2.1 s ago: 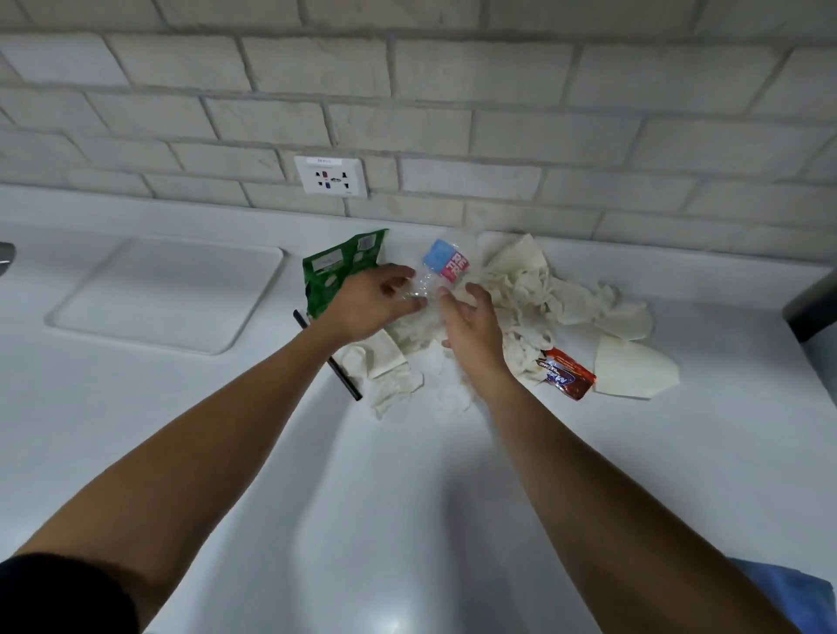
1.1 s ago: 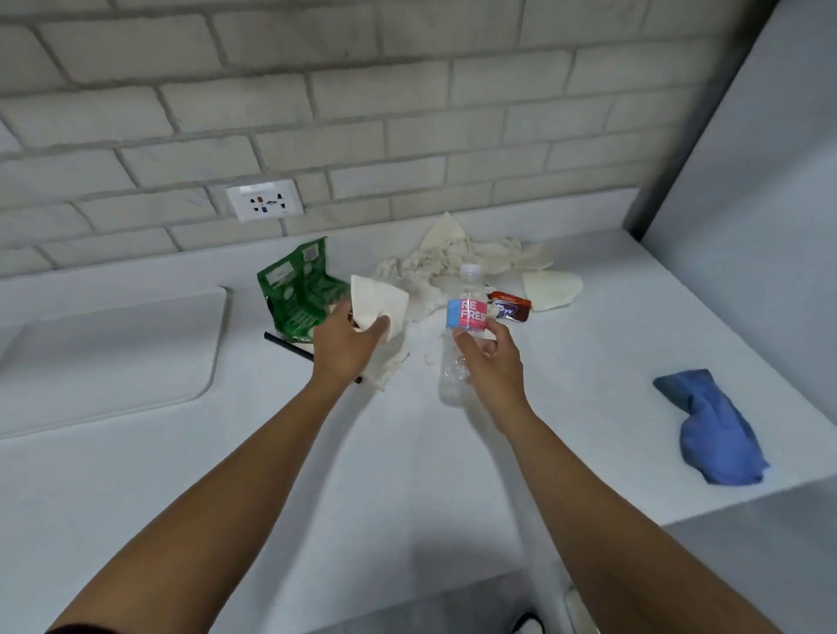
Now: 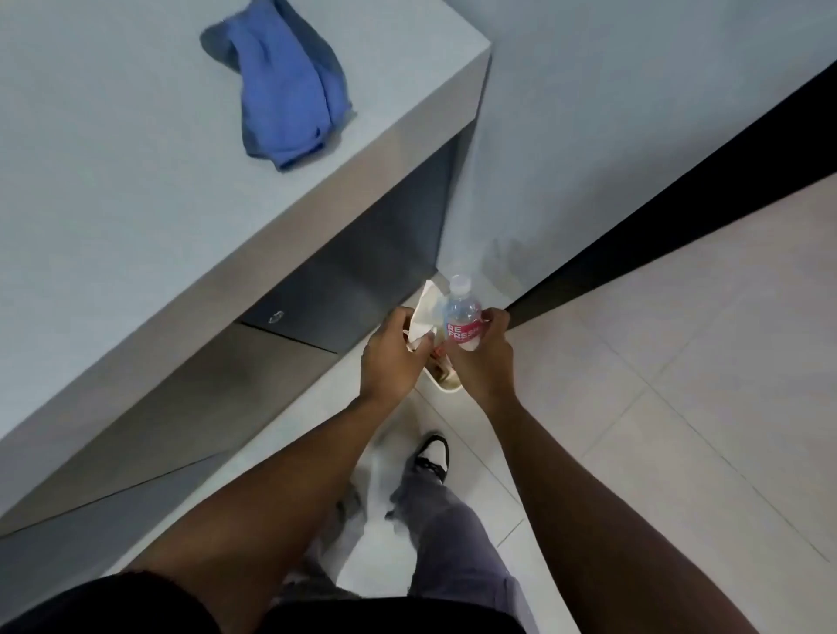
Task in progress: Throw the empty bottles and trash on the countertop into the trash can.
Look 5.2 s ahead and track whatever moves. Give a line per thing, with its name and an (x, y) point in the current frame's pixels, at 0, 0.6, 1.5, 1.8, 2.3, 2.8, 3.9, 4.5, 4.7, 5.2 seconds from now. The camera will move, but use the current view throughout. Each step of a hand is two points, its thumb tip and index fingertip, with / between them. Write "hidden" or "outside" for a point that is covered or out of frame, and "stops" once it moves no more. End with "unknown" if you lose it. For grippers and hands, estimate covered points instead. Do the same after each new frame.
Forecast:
clear plastic bottle with pink and blue label: (462, 323) (455, 356) (439, 344) stops
flattened white paper cup: (426, 314) (424, 335) (411, 345) stops
small crumpled white tissue: outside outside outside outside outside outside outside (200, 172) (379, 229) (422, 311)
small white tissue scrap: outside outside outside outside outside outside outside (248, 253) (325, 280) (469, 329)
left hand: (435, 331)/(418, 320) (427, 347)/(420, 339) (397, 138)/(411, 164) outside outside outside outside (160, 186)/(188, 176) (365, 231)/(374, 227) (421, 307)/(418, 299)
right hand: (438, 335)/(482, 312) (447, 354)/(467, 353) (422, 133)/(418, 161) outside outside outside outside (238, 193)/(217, 194) (398, 239)/(393, 242) (471, 333)/(465, 324)

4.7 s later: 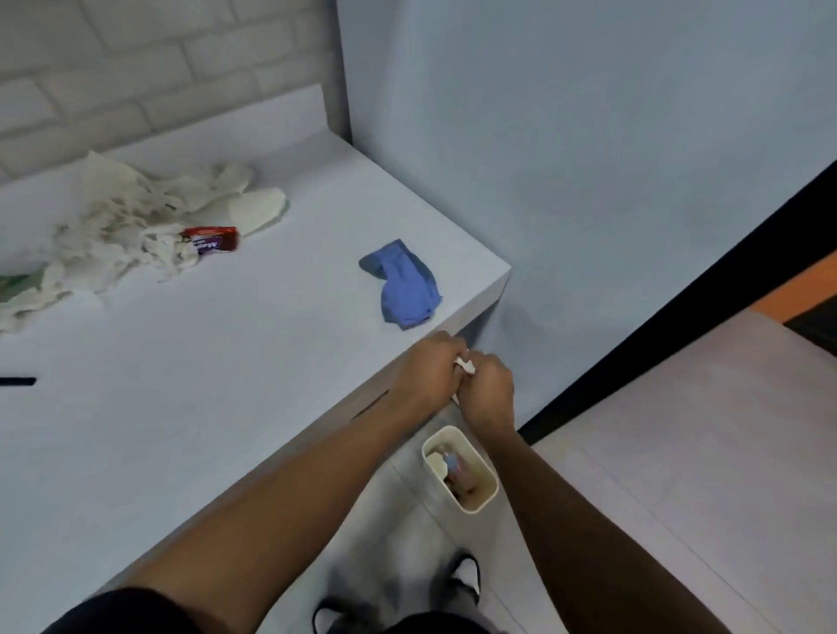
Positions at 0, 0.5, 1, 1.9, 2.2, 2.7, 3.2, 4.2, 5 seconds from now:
small crumpled white tissue: (463, 365) (461, 427) (465, 463) hidden hidden hidden hidden hidden hidden
small white tissue scrap: (401, 399) (497, 442) (474, 462) hidden hidden hidden hidden hidden hidden
thin white tissue sheet: (94, 271) (94, 271) (94, 271) (94, 271) (94, 271) (94, 271) (91, 271) (91, 238) (62, 176)
crumpled white tissue wad: (166, 248) (166, 248) (166, 248) (166, 248) (166, 248) (166, 248) (150, 261) (127, 188) (139, 196)
left hand: (458, 366)/(461, 364) (460, 424)/(456, 417) (456, 454)/(462, 435) (362, 230)/(367, 234) (171, 230)/(178, 232) (95, 287)/(87, 285) (88, 289)/(74, 274) (28, 219)/(38, 231) (15, 191)/(25, 195)
right hand: (469, 371)/(464, 373) (499, 445)/(494, 439) (482, 462)/(482, 450) (377, 238)/(377, 237) (185, 237)/(187, 222) (158, 267)/(142, 231) (166, 253)/(153, 255) (124, 194)/(134, 197) (144, 206)/(146, 201)

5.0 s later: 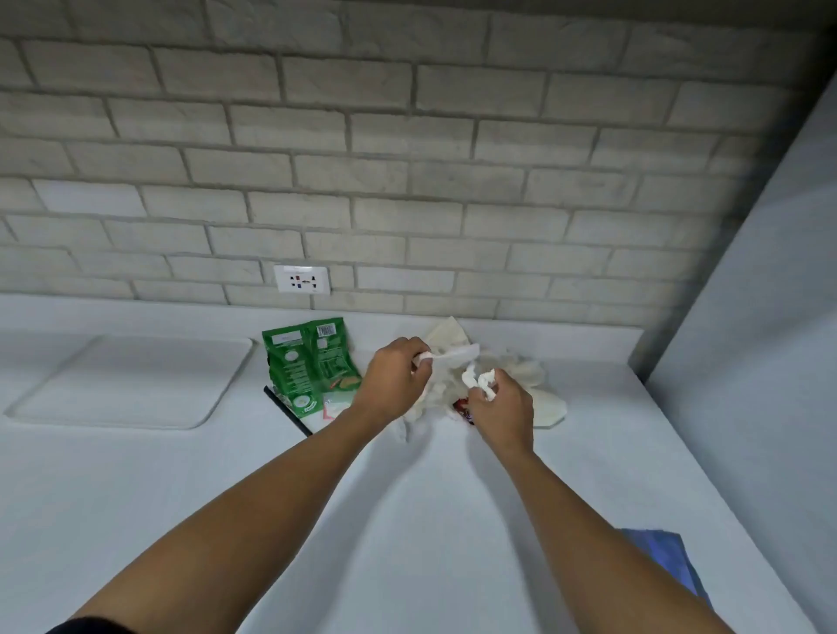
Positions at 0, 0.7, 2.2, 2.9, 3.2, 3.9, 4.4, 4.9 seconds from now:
thin white tissue sheet: (451, 356) outside outside outside outside outside stops
crumpled white tissue wad: (479, 380) outside outside outside outside hidden hidden hidden
left hand: (426, 358)/(427, 360) outside outside outside outside outside (728, 597)/(734, 604) (412, 414)/(417, 402)
right hand: (480, 393)/(482, 389) outside outside outside outside outside (785, 593)/(763, 583) (492, 421)/(482, 421)

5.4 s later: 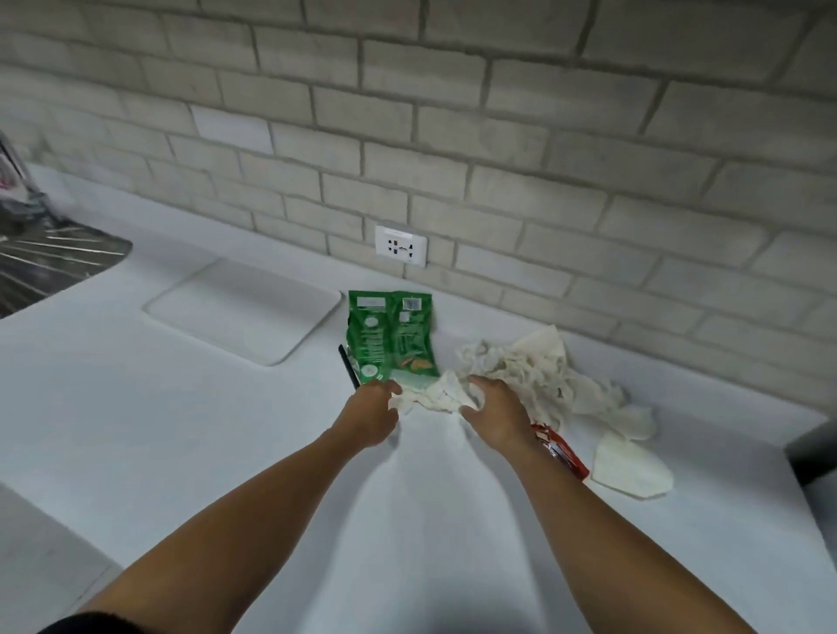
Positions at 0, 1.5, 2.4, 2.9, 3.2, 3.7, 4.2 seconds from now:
long crumpled white tissue: (434, 395) (519, 376) (525, 424) outside outside outside outside
left hand: (391, 408)/(398, 391) (455, 424)/(463, 419) (484, 439)/(493, 429) outside outside outside outside
right hand: (462, 408)/(469, 378) (561, 352)/(558, 368) (563, 435)/(550, 430) outside outside outside outside

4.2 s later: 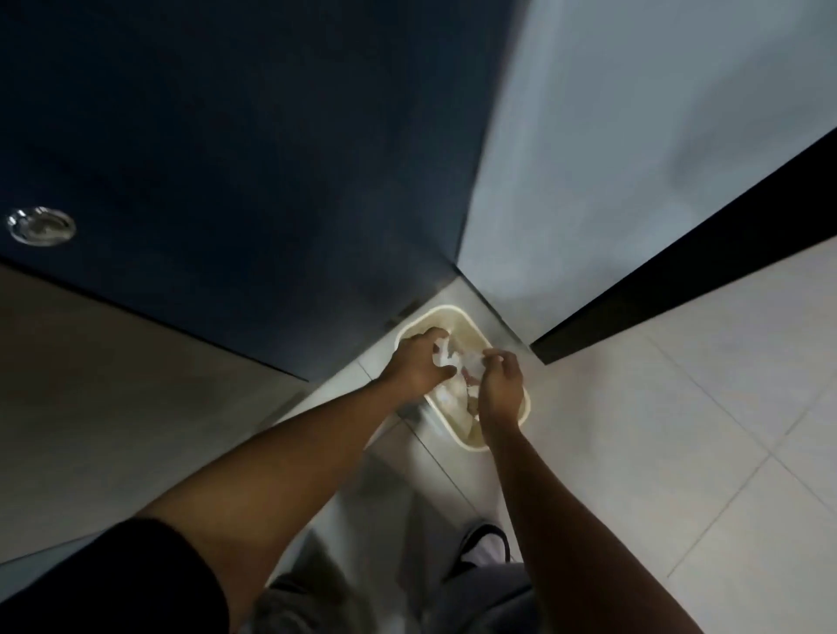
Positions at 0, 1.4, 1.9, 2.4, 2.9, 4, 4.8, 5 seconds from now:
long crumpled white tissue: (460, 366) hidden hidden hidden hidden hidden (455, 414) (455, 414)

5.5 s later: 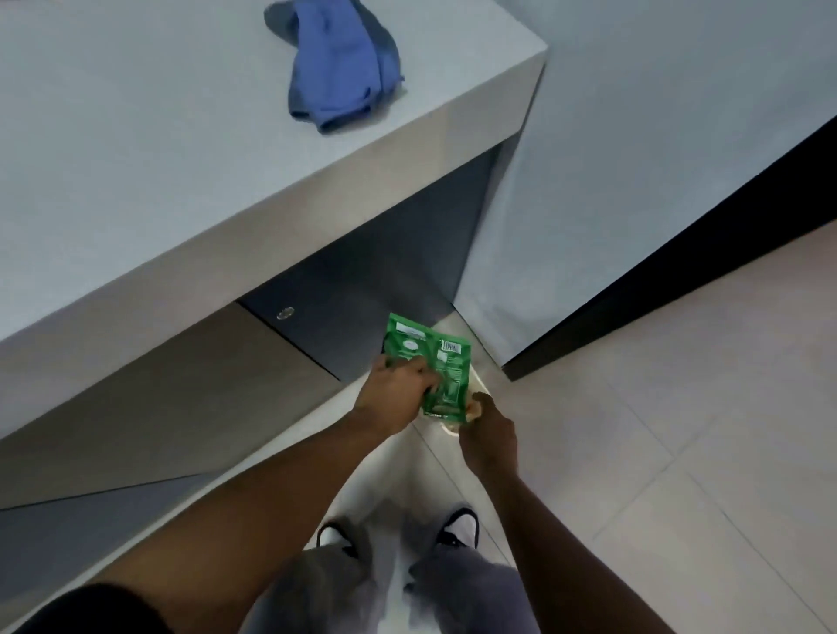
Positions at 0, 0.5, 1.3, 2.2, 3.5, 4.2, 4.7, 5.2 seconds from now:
green snack bag: (429, 365) (462, 360) (456, 382) (386, 461) hidden hidden hidden hidden
left hand: (415, 390)/(432, 387) (434, 383)/(445, 383) (445, 389)/(442, 382) outside outside outside outside outside
right hand: (473, 422)/(469, 396) (473, 404)/(467, 396) (460, 401)/(463, 399) outside outside outside outside outside

